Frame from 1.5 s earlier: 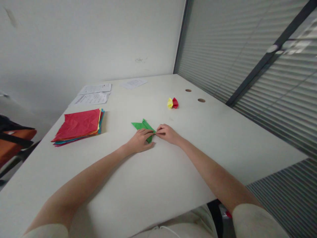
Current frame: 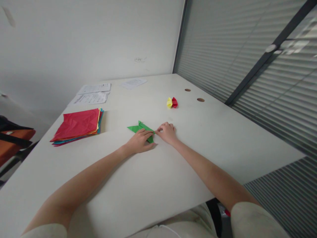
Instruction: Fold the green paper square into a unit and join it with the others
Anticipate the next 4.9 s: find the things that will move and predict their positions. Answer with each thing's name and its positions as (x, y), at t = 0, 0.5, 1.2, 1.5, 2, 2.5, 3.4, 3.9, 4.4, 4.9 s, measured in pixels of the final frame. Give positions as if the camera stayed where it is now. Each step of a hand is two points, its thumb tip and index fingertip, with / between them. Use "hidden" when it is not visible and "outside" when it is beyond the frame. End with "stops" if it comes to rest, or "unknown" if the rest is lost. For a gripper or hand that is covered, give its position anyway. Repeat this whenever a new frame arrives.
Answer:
folded green paper: (143, 130) (143, 131) (143, 130) (143, 130) (143, 130) (143, 130) (148, 129) (150, 129) (154, 129) (156, 129)
left hand: (155, 144)/(156, 135) (155, 146)/(156, 136) (156, 145)/(156, 137) (156, 145)/(156, 137) (156, 145)/(156, 136) (156, 146)/(156, 137) (155, 148)/(157, 141) (154, 144)/(152, 144) (150, 138)/(149, 140) (149, 137)/(149, 136)
right hand: (155, 131)/(157, 132) (156, 131)/(158, 132) (156, 130)/(158, 132) (154, 130)/(158, 132) (157, 128)/(158, 128) (156, 130)/(158, 127) (162, 122)/(160, 122) (167, 126)/(166, 126) (163, 132)/(160, 131) (163, 132)/(163, 135)

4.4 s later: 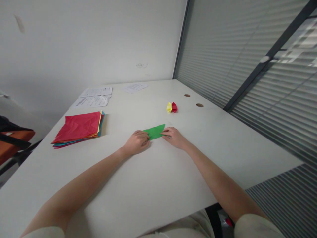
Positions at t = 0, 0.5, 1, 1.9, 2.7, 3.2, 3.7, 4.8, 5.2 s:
folded green paper: (154, 133) (156, 133) (157, 136) (155, 144) stops
left hand: (149, 142)/(149, 144) (149, 141)/(149, 140) (150, 140)/(151, 133) (152, 145)/(151, 144) (150, 141)/(152, 137) (149, 139)/(153, 135) (150, 142)/(152, 142) (152, 147)/(150, 145) (152, 147)/(151, 145)
right hand: (163, 136)/(160, 135) (163, 136)/(163, 139) (166, 138)/(157, 138) (163, 140)/(155, 139) (158, 141)/(159, 141) (158, 138)/(160, 140) (157, 137)/(161, 139) (154, 144)/(155, 144) (157, 143)/(161, 144)

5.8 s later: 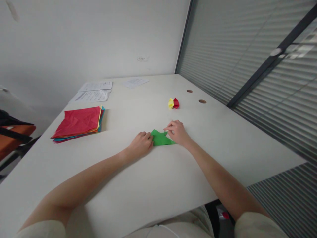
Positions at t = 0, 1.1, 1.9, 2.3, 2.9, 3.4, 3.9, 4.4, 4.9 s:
folded green paper: (158, 139) (156, 134) (156, 134) (157, 133) (154, 130) stops
left hand: (152, 143)/(151, 141) (152, 142)/(155, 134) (153, 141)/(156, 134) (151, 140)/(155, 134) (147, 133)/(150, 133) (149, 137)/(152, 131) (148, 135)/(150, 134) stops
right hand: (168, 130)/(163, 130) (165, 135)/(161, 135) (165, 134)/(162, 135) (166, 133)/(163, 134) (166, 138)/(158, 132) (166, 132)/(161, 132) (165, 134)/(161, 132) stops

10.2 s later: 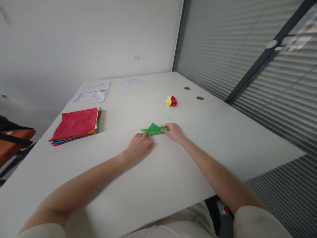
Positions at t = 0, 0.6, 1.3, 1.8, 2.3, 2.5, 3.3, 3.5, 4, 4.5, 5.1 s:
left hand: (152, 143)/(150, 139) (157, 146)/(151, 140) (156, 146)/(154, 138) (154, 144)/(152, 139) (147, 137)/(151, 134) (146, 136)/(152, 133) (147, 134)/(149, 134) (148, 134)/(149, 134) (148, 134)/(149, 134) (147, 131)/(146, 132) (147, 132)/(146, 132)
right hand: (162, 130)/(163, 130) (163, 128)/(166, 129) (159, 137)/(156, 137) (162, 134)/(156, 133) (161, 133)/(158, 131) (161, 134)/(158, 131) (161, 133)/(160, 134) (161, 131)/(159, 132) (159, 131)/(158, 131) stops

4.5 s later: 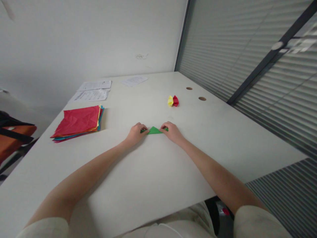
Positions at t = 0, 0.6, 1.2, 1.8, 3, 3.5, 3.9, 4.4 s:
right hand: (160, 129)/(161, 130) (159, 129)/(160, 130) (159, 136)/(161, 132) (159, 133)/(160, 133) (154, 130)/(154, 134) (154, 132)/(156, 136) (150, 139)/(154, 141) (151, 139)/(155, 141)

